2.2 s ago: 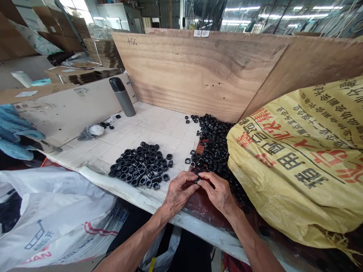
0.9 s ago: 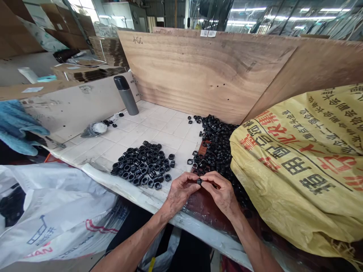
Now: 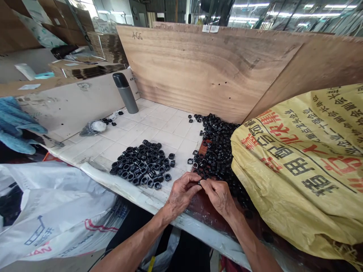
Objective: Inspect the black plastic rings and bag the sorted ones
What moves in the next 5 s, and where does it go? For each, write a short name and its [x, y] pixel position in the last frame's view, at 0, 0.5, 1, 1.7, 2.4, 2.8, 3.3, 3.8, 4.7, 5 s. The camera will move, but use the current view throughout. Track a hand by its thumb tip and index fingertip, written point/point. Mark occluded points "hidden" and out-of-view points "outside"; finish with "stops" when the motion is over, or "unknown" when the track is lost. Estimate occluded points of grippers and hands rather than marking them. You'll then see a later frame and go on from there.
black plastic ring: [200, 181] [200, 181] [200, 180] [199, 180] [181, 182] [170, 183] stops
black plastic ring: hidden hidden hidden hidden hidden [219, 184] [210, 180] [205, 183] [199, 183] [199, 182]
left hand: [201, 187]/[201, 182] [201, 186]/[200, 181] [199, 183]/[198, 177] [200, 185]/[200, 180] [180, 188]/[185, 191] [197, 179]/[199, 179] [196, 186]/[199, 178] [202, 188]/[202, 181] stops
right hand: [203, 181]/[209, 195] [205, 183]/[204, 186] [204, 185]/[206, 190] [203, 182]/[201, 182] [222, 172]/[222, 175] [220, 187]/[216, 183] [212, 184]/[210, 177] [207, 187]/[206, 181] [203, 186]/[201, 182] [201, 184]/[204, 191]

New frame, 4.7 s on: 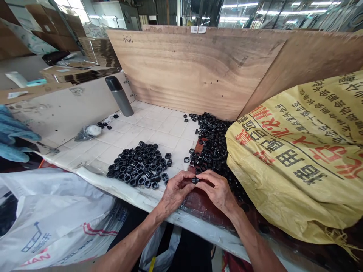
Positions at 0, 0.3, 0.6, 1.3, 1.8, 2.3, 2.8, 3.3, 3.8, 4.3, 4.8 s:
black plastic ring: [195, 181] [195, 180] [195, 180] [195, 181] [194, 179] [194, 179] [193, 179] [182, 180] [171, 181] stops
black plastic ring: hidden hidden hidden hidden hidden hidden hidden hidden [203, 174] [196, 176] [200, 175]
left hand: [196, 185]/[195, 179] [195, 184]/[194, 178] [193, 184]/[194, 178] [194, 184]/[195, 177] [193, 182]/[193, 175] [193, 183]/[194, 176] [194, 183]/[194, 177] [190, 188]/[198, 180] [198, 177]/[202, 171] [194, 180]/[198, 175] [197, 180]/[199, 173]
right hand: [198, 182]/[196, 179] [196, 181]/[199, 188] [197, 183]/[195, 179] [200, 178]/[203, 191] [197, 182]/[203, 191] [197, 181]/[198, 182] [197, 182]/[196, 180] [200, 175]/[201, 182] [214, 178]/[212, 178] [219, 185]/[218, 184] [211, 175]/[213, 171]

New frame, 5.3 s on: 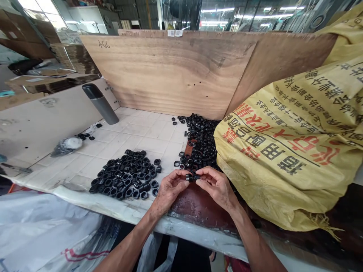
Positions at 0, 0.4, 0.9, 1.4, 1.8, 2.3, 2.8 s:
right hand: [198, 180]/[196, 175] [196, 181]/[194, 173] [195, 181]/[191, 182] [195, 180]/[193, 176] [194, 179]/[192, 173] [195, 178]/[196, 185] [193, 179]/[194, 180]

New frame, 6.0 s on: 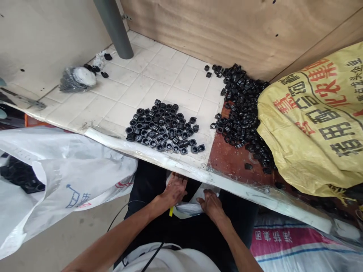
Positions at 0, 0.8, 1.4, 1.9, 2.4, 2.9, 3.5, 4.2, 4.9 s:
handful of black plastic rings: [173, 141] [180, 140] [188, 139] [194, 136] [187, 203] hidden hidden hidden hidden
handful of black plastic rings: hidden hidden hidden hidden [197, 141] [197, 141] [189, 134] [200, 139] [209, 179]
right hand: [199, 200]/[202, 195] [183, 151]/[189, 134] [194, 141]/[190, 136] [206, 131]/[202, 133] [203, 200]/[198, 205] [199, 189]/[194, 192] [186, 144]/[195, 125] [198, 136]/[195, 126] [204, 169]/[204, 155]

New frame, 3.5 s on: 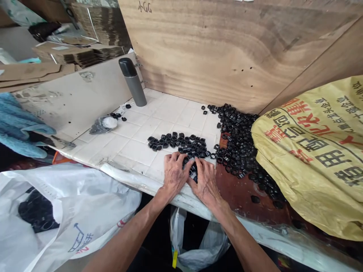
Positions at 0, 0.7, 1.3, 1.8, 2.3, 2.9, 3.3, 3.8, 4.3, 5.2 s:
handful of black plastic rings: [191, 165] [201, 170] [210, 214] hidden hidden hidden hidden hidden hidden hidden
handful of black plastic rings: hidden [174, 144] [174, 144] [174, 144] [174, 144] [182, 153] [184, 162] [188, 167] [199, 166] [197, 230]
left hand: [191, 160]/[189, 157] [195, 161]/[196, 163] [200, 192]/[204, 201] [201, 209]/[203, 211] [167, 155]/[156, 143] [180, 163]/[181, 148] [181, 167]/[186, 155] [180, 166]/[184, 161] [197, 164]/[197, 158] [199, 230]/[203, 233]
right hand: [188, 175]/[196, 157] [198, 168]/[195, 158] [204, 203]/[202, 188] [200, 219]/[198, 214] [203, 183]/[206, 167] [183, 162]/[186, 149] [187, 167]/[187, 156] [192, 171]/[189, 166] [202, 166]/[201, 163] [204, 230]/[197, 226]

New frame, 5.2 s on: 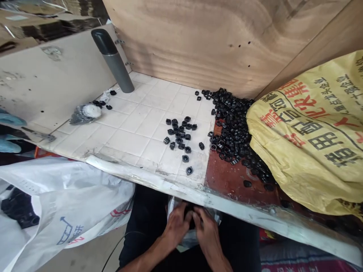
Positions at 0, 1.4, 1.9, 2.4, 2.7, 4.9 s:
handful of black plastic rings: [183, 147] [193, 175] [190, 196] [188, 212] hidden hidden
handful of black plastic rings: [180, 128] [180, 128] [180, 128] [180, 128] [180, 128] [190, 160]
left hand: [192, 215]/[195, 217] [172, 172]/[183, 171] unknown
right hand: [197, 214]/[190, 211] [177, 181]/[179, 168] unknown

